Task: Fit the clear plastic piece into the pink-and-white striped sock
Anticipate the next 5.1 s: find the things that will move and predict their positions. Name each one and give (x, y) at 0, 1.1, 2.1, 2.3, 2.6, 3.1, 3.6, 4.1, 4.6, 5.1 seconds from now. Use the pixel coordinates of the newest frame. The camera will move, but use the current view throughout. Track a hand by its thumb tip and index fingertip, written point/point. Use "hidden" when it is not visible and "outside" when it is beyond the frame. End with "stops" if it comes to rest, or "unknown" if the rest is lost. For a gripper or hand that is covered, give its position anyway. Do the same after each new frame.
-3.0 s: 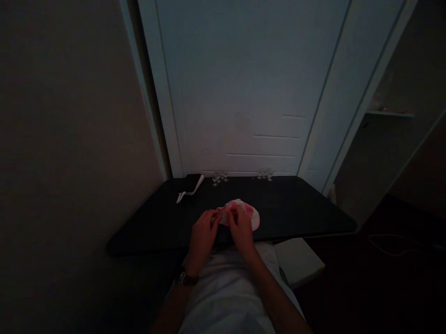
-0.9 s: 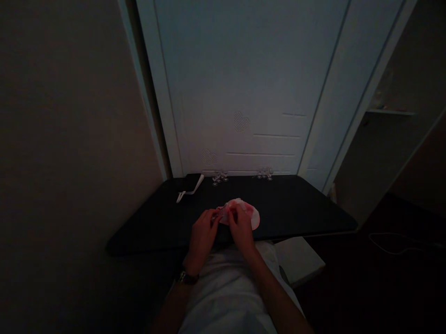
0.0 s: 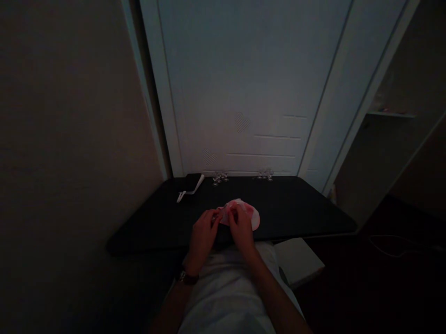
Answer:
left hand: (221, 217)/(222, 215) (219, 217)/(222, 214) (213, 216)/(213, 206) stops

